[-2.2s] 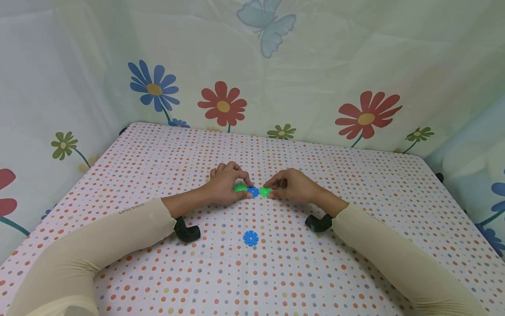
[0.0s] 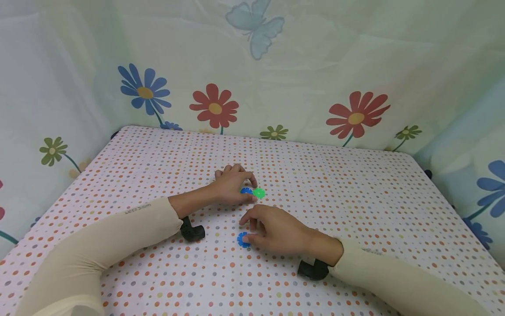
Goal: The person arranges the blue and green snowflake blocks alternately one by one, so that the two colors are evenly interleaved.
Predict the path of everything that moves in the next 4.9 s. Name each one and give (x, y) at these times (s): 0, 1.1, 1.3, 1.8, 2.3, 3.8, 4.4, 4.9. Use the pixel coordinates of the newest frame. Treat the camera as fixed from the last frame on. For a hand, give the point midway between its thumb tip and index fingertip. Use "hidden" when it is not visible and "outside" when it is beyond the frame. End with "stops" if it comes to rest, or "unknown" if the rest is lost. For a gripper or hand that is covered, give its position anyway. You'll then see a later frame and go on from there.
blue snowflake block: (244, 240) (244, 238) (244, 237) (244, 238) (246, 237) (251, 238) (255, 235) (264, 220)
right hand: (253, 232) (247, 238) (247, 239) (249, 240) (252, 240) (259, 241) (262, 237) (272, 222)

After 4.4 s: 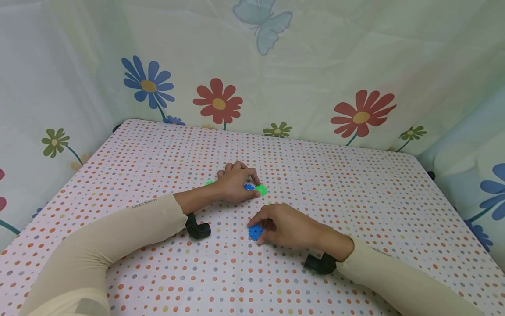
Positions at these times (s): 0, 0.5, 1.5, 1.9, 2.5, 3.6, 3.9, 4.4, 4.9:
blue snowflake block: (256, 232) (265, 217) (274, 190) (273, 189) (273, 189) (273, 189) (273, 189) (272, 189) hidden
right hand: (263, 235) (274, 220) (284, 190) stops

